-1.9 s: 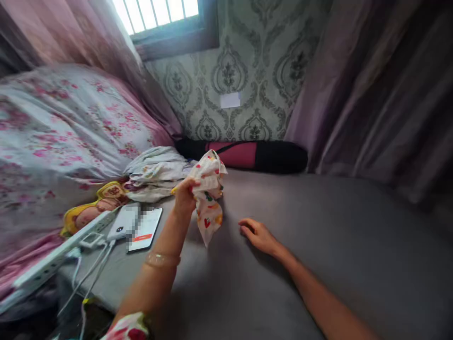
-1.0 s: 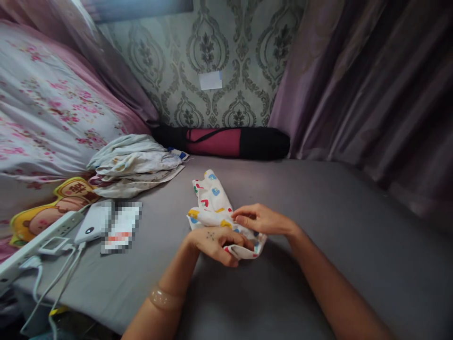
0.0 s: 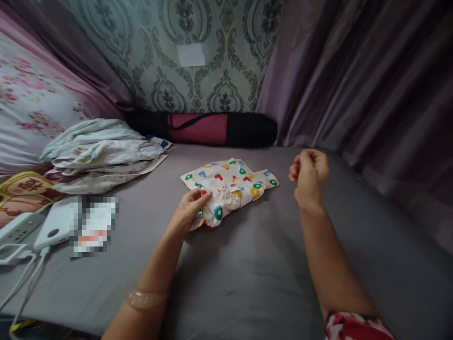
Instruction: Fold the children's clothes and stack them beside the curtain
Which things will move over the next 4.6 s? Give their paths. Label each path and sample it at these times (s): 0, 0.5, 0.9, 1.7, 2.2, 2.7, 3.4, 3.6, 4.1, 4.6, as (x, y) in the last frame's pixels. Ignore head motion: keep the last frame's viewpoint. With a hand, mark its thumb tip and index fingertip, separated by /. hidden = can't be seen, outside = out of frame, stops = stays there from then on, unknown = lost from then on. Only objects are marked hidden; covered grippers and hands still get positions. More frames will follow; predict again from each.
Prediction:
white child's shirt with colorful letters: (226, 187) (225, 189) (224, 189) (235, 196) (230, 232) hidden (234, 163) (229, 166) (220, 172) hidden
left hand: (217, 193)/(209, 197) (224, 214)/(213, 205) (220, 224)/(220, 205) (193, 192)/(204, 187) (156, 177)/(164, 169) unknown
right hand: (304, 149)/(303, 155) (245, 181)/(235, 179) (237, 186)/(234, 186) (279, 178)/(274, 185) (306, 205)/(277, 181) unknown

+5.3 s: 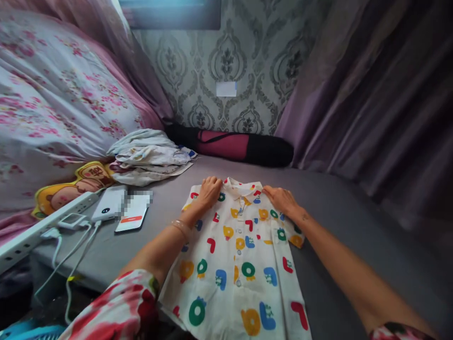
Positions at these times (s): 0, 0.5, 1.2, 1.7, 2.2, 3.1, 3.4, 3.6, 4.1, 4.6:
white child's shirt with colorful letters: (239, 250) (240, 231) (239, 220) stops
left hand: (220, 185)/(221, 186) (222, 180)/(224, 182) (224, 176)/(220, 176) (200, 178)/(193, 182) (198, 177)/(195, 181) (235, 182)/(234, 181) (236, 185)/(235, 180) (236, 184)/(236, 179) (243, 190)/(242, 183) (243, 191)/(241, 183)
right hand: (264, 191)/(263, 193) (260, 186)/(260, 189) (259, 178)/(263, 185) (283, 195)/(284, 196) (289, 192)/(291, 193) (252, 186)/(254, 181) (250, 187)/(253, 181) (250, 187)/(252, 181) (244, 173)/(243, 177) (243, 175)/(242, 177)

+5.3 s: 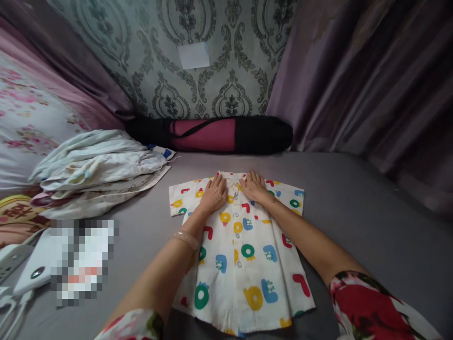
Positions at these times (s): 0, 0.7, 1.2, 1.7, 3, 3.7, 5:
white child's shirt with colorful letters: (237, 243) (237, 244) (236, 243) (237, 243) (239, 245) (239, 246) (233, 231)
left hand: (226, 189)/(226, 180) (227, 192)/(232, 192) (229, 193)/(233, 192) (234, 192)/(235, 193) (232, 194)/(238, 190) (228, 189)/(232, 183) (195, 202)/(193, 193)
right hand: (242, 179)/(248, 172) (236, 191)/(238, 191) (236, 187)/(241, 189) (237, 187)/(242, 189) (236, 187)/(238, 189) (236, 192)/(233, 189) (272, 200)/(271, 189)

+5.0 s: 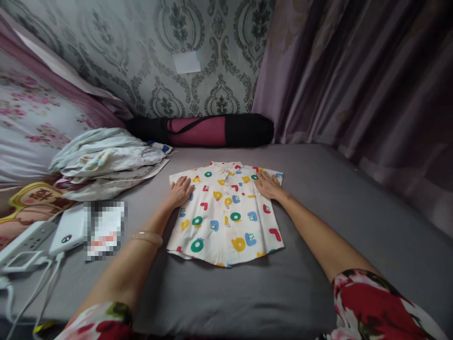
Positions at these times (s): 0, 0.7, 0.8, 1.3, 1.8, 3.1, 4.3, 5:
left hand: (192, 186)/(190, 180) (180, 228)/(172, 238) (179, 229)/(172, 240) (182, 228)/(178, 217) (174, 231)/(176, 230) (180, 184)/(176, 182) (176, 198)/(181, 188) (193, 232)/(194, 216)
right hand: (257, 181)/(257, 174) (272, 226)/(279, 233) (274, 228)/(279, 234) (272, 226)/(271, 218) (279, 226)/(276, 227) (195, 197)/(203, 185) (171, 247)/(165, 243) (225, 236)/(231, 213)

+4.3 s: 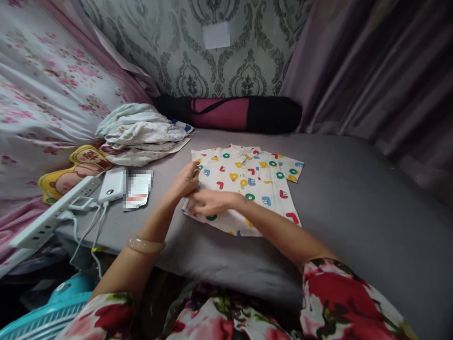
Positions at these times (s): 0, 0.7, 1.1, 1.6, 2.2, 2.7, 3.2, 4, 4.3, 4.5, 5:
white child's shirt with colorful letters: (242, 187) (242, 189) (242, 189) (242, 189) (239, 189) (237, 188) (237, 190) (232, 192) stops
left hand: (196, 172)/(201, 165) (209, 204)/(211, 191) (206, 207)/(206, 202) (253, 189)/(259, 182) (298, 174)/(296, 173) (302, 169)/(300, 170) (287, 152)/(288, 153) (250, 152)/(245, 154) (245, 153)/(239, 148) (256, 181)/(255, 169) (260, 211)/(260, 194)
right hand: (192, 211)/(186, 208) (239, 212)/(246, 193) (230, 292)/(218, 263) (294, 191)/(293, 199) (287, 208)/(290, 218) (286, 213)/(289, 219) (285, 216)/(288, 218) (271, 227)/(265, 226) (273, 211)/(270, 219) (272, 189)/(264, 187) (252, 170)/(257, 164)

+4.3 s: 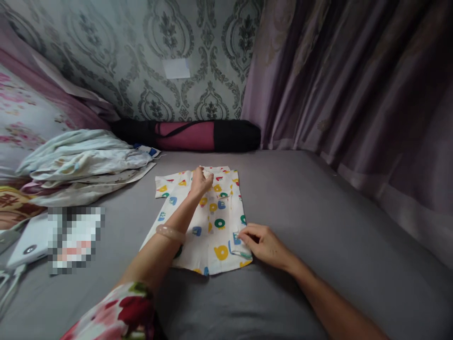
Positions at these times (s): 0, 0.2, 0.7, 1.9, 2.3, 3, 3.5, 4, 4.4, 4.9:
left hand: (212, 174)/(206, 169) (224, 203)/(222, 190) (230, 235)/(229, 215) (227, 237)/(222, 216) (221, 229)/(214, 210) (222, 230)/(215, 210) (222, 228)/(214, 210) (221, 229)/(214, 211) (220, 227)/(212, 211) (213, 221)/(211, 211)
right hand: (240, 235)/(239, 244) (239, 210)/(232, 208) (221, 191)/(226, 183) (207, 183)/(209, 175) (213, 172)/(220, 166) (199, 177)/(203, 170) (194, 173)/(198, 168) (207, 170)/(212, 165) (216, 171)/(221, 167) (224, 183)/(228, 176)

